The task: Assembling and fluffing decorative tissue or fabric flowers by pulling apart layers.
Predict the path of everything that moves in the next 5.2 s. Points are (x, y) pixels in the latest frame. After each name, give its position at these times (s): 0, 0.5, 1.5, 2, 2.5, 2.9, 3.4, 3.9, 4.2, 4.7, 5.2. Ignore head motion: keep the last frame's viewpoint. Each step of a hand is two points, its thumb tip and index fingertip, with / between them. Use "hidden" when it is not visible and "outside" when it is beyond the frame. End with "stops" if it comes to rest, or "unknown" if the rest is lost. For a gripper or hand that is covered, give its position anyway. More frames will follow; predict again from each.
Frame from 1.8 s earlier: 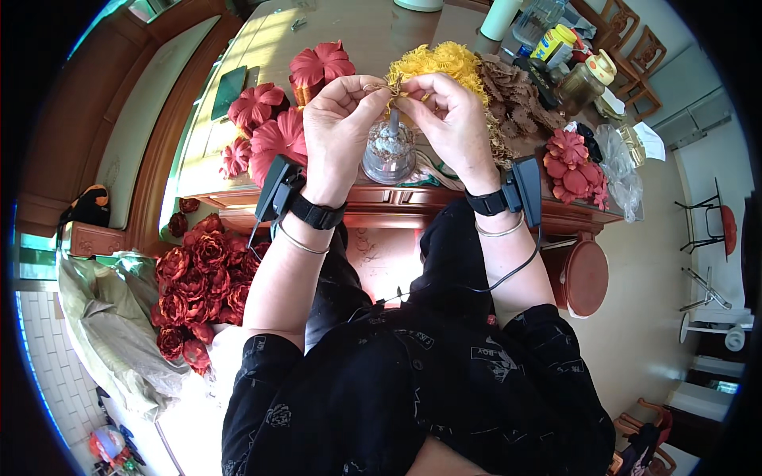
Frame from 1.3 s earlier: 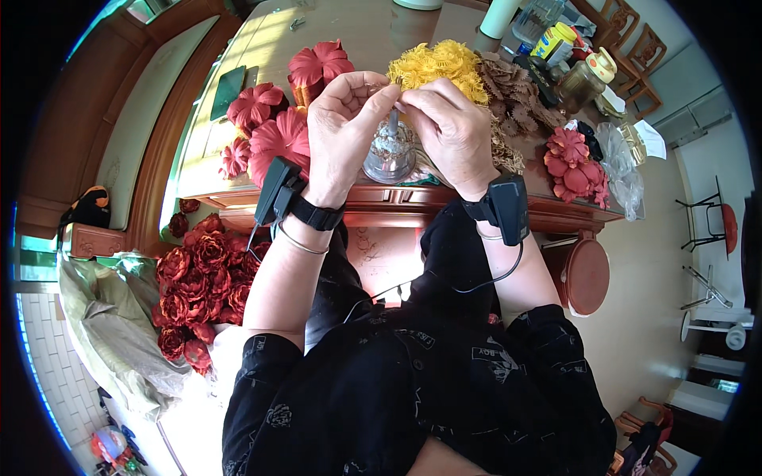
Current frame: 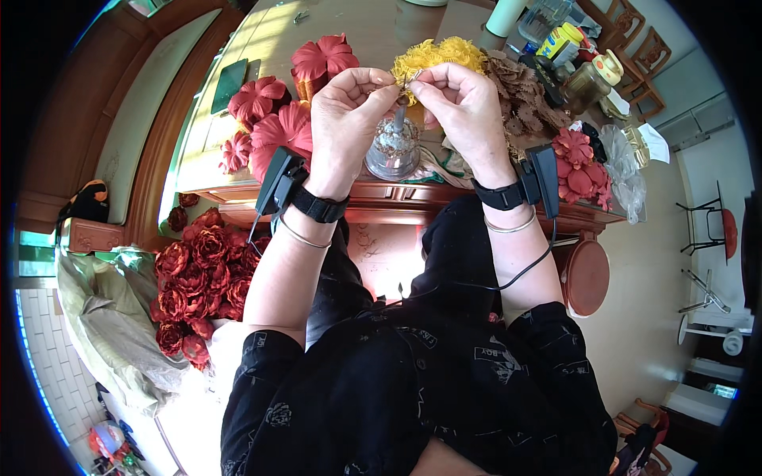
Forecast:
left hand: (392, 85)/(391, 79) (390, 87)/(391, 83) (399, 79)/(392, 73) (391, 62)/(392, 65) (396, 60)/(399, 63) (392, 84)/(391, 84) (389, 94)/(393, 91) (380, 88)/(389, 89) (381, 89)/(393, 90) (384, 80)/(392, 87) (385, 80)/(394, 85)

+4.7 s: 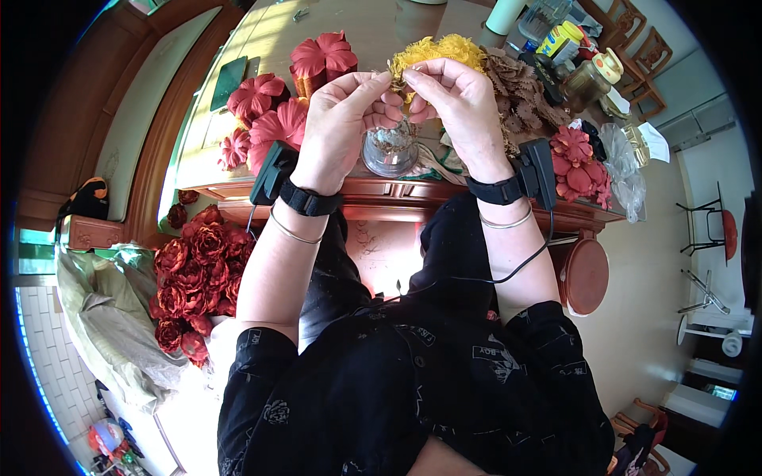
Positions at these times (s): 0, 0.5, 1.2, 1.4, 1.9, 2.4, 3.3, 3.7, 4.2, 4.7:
gold wiry stamen piece: (398, 82) (399, 79) (403, 52) (406, 61) (402, 61) (400, 59) (401, 68) stops
left hand: (381, 76)/(390, 83) (383, 76)/(392, 81) (389, 51)/(394, 49) (392, 64)/(394, 56) (391, 67)/(392, 57) (385, 62)/(387, 52) (387, 71)/(390, 60) (387, 78)/(391, 64) stops
right hand: (411, 74)/(407, 77) (412, 74)/(408, 75) (425, 49)/(417, 45) (425, 66)/(418, 59) (413, 64)/(416, 60) (416, 61)/(411, 58) (419, 77)/(416, 67) (417, 82)/(418, 70) (444, 66)/(427, 66) (404, 64)/(397, 63)

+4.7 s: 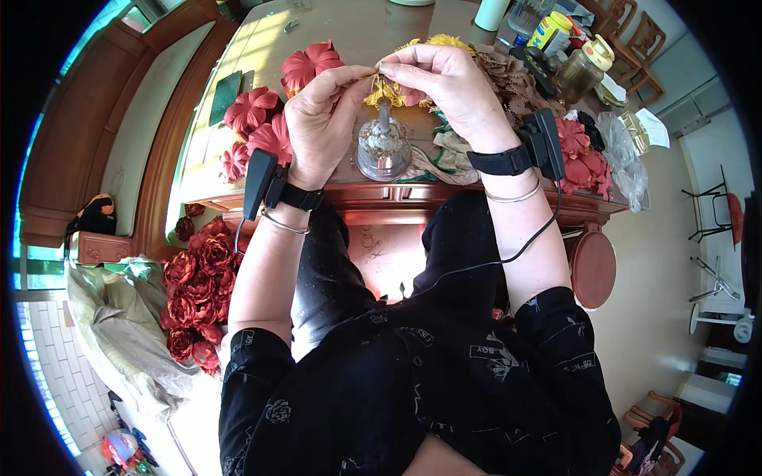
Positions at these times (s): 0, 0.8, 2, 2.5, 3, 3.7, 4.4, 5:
left hand: (368, 85)/(370, 72) (392, 105)/(390, 95) stops

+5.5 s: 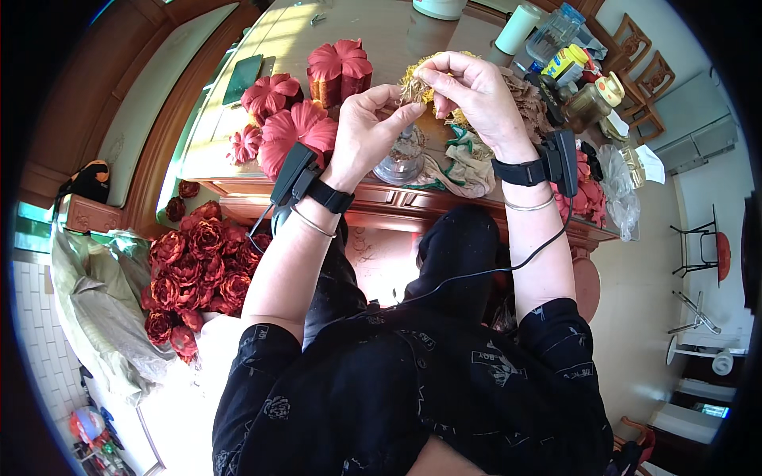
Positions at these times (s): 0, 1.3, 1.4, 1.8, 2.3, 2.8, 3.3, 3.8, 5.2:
gold wiry stamen piece: (413, 88) (412, 98) (411, 101) (408, 105) (412, 106) (412, 106) (412, 106) (412, 106) hidden
small red fabric petal layer: (245, 143) (245, 143) (245, 143) (245, 143) (245, 143) (245, 143) (252, 140) (261, 166) (415, 80)
right hand: (425, 74)/(417, 77) (423, 98)/(420, 92) (424, 97)/(419, 91) (414, 105)/(421, 98) (442, 150)/(452, 136) (439, 174)/(444, 169) (306, 173)/(306, 165) (331, 168)/(333, 157) (436, 70)/(431, 72)

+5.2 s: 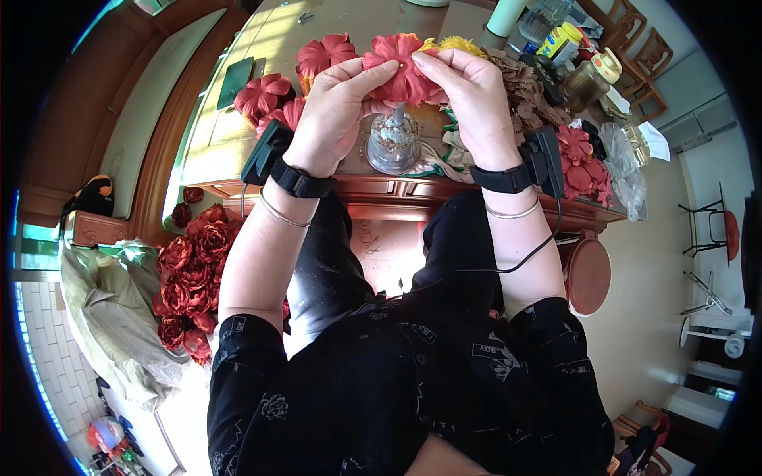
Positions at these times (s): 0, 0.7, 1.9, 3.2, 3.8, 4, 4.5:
small red fabric petal layer: (400, 68) (402, 89) (405, 105) stops
yellow fringed stamen layer: hidden hidden hidden (461, 90) (442, 75) (416, 66) (406, 72)
left hand: (382, 65)/(398, 60) (390, 78)/(398, 83) (363, 114)/(367, 116) (359, 159)/(364, 159) (382, 129)/(383, 120) (393, 86)/(390, 84) (389, 76)/(389, 87)
right hand: (419, 56)/(415, 59) (416, 75)/(415, 84) (438, 107)/(430, 109) (459, 91)/(468, 80) (455, 78)/(451, 73) (422, 67)/(417, 64) (408, 68)/(403, 70)

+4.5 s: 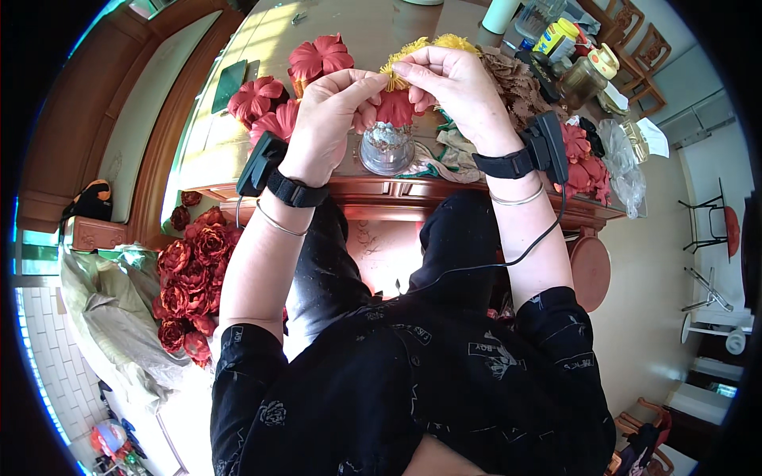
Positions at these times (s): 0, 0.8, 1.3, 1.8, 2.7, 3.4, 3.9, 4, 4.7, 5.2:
yellow fringed stamen layer: (398, 71) (393, 86) (397, 87) (396, 89) stops
left hand: (380, 77)/(381, 87) (380, 83)/(380, 92) (385, 83)/(387, 91) (387, 88)/(383, 95) (383, 93)/(380, 94) (384, 103)/(387, 88) stops
right hand: (399, 68)/(395, 70) (399, 80)/(396, 88) (399, 76)/(399, 86) (399, 80)/(396, 77) (396, 99)/(394, 87) (398, 100)/(395, 87) (399, 91)/(394, 86) (400, 91)/(395, 85) (400, 91)/(398, 87) (404, 96)/(406, 86)

